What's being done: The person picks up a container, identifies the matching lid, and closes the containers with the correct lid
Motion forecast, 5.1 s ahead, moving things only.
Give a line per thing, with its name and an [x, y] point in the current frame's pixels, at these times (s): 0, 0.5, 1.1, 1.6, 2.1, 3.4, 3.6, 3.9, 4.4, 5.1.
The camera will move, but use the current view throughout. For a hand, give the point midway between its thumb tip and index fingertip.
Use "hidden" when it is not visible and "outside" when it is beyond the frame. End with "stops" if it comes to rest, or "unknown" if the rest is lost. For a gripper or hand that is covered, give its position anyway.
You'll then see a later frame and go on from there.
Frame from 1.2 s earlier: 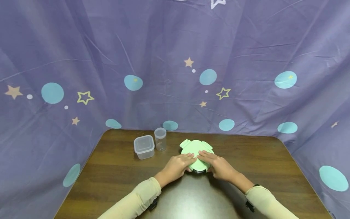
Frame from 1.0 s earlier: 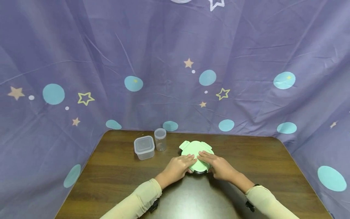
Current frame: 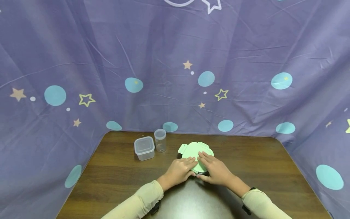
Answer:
left hand: [193, 168] [189, 170] [183, 163] [181, 162] [181, 167] [184, 171] stops

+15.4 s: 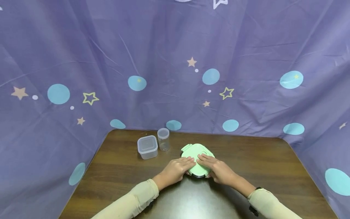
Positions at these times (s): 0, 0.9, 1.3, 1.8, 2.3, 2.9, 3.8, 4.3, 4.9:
left hand: [189, 167] [189, 168] [188, 168] [188, 169] [188, 168] [183, 163] [182, 163] [186, 171] [187, 173]
right hand: [199, 168] [199, 168] [199, 168] [198, 169] [196, 170] [191, 169] [200, 172] [202, 169] [202, 167]

